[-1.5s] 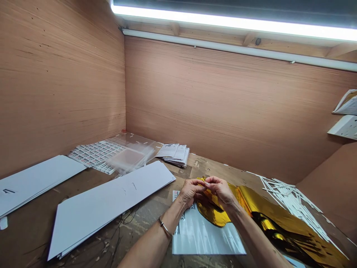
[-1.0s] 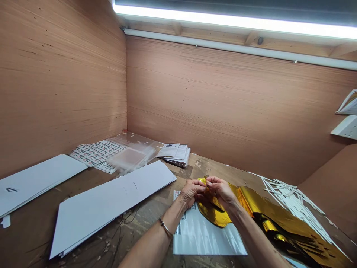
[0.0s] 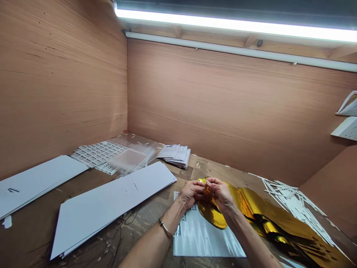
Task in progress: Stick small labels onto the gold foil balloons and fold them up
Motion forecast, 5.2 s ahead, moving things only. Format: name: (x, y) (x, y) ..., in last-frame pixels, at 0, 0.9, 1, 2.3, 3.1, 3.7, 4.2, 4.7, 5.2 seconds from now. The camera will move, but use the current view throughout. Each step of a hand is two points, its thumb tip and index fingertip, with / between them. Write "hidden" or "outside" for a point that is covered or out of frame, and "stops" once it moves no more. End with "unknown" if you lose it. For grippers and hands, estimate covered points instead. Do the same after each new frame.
stack of gold foil balloons: (255, 214) (256, 214) (256, 214) (256, 214) (258, 209) (266, 218) (263, 217) (257, 213) (258, 213)
white label sheet: (207, 227) (207, 227) (207, 227) (207, 227) (207, 227) (213, 231) (216, 232) (216, 230) (216, 229)
left hand: (206, 190)/(205, 187) (208, 189)/(206, 188) (205, 183)/(204, 177) (205, 181)/(209, 185) (207, 187)/(205, 187) (209, 186)/(210, 185) (208, 190)/(208, 188) stops
right hand: (206, 183)/(208, 182) (210, 184)/(212, 189) (211, 183)/(213, 189) (212, 193)/(210, 196) (274, 191)/(280, 194) (209, 258)/(200, 230) (201, 238)/(197, 236) (194, 229)/(194, 235) (198, 232)/(197, 233)

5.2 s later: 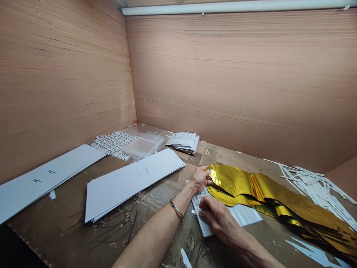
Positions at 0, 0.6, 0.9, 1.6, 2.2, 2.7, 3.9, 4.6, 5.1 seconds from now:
right hand: (206, 210)/(204, 211) (219, 169)/(221, 169) (219, 171)/(220, 170) (220, 182)/(217, 181) (226, 170)/(227, 178) (286, 191)/(287, 189) (211, 200)/(212, 201) (219, 170)/(221, 170) (219, 171)/(217, 172)

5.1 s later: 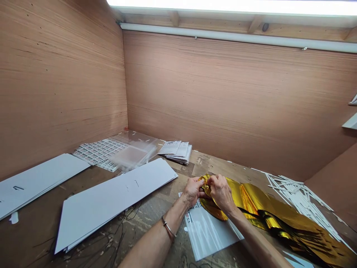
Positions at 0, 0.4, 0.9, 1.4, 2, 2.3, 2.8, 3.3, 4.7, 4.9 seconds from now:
right hand: (212, 182)/(210, 184) (213, 189)/(211, 194) (221, 182)/(222, 188) unknown

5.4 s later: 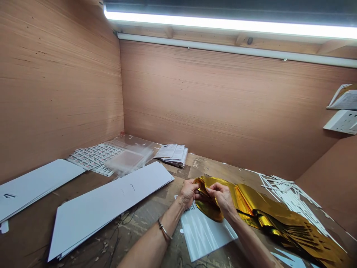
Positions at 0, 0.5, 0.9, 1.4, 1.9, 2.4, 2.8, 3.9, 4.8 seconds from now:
white label sheet: (208, 225) (208, 225) (212, 232) (216, 247) (213, 247) stops
right hand: (206, 188)/(210, 193) (288, 193)/(288, 185) (209, 266)/(199, 235) (209, 251)/(201, 236) (202, 222)/(198, 222) (208, 225)/(208, 227) (210, 189)/(211, 189) (206, 197)/(204, 196) (215, 184)/(218, 187)

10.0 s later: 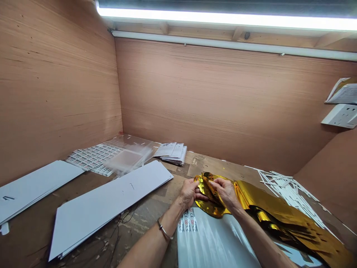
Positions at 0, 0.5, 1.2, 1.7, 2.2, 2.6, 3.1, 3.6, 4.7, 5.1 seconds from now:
right hand: (210, 181)/(212, 188) (284, 192)/(291, 191) (204, 225)/(203, 234) (201, 226)/(202, 235) (204, 232)/(199, 234) (210, 199)/(211, 206) (212, 184)/(209, 186) (204, 190)/(203, 191) (233, 178)/(231, 182) unknown

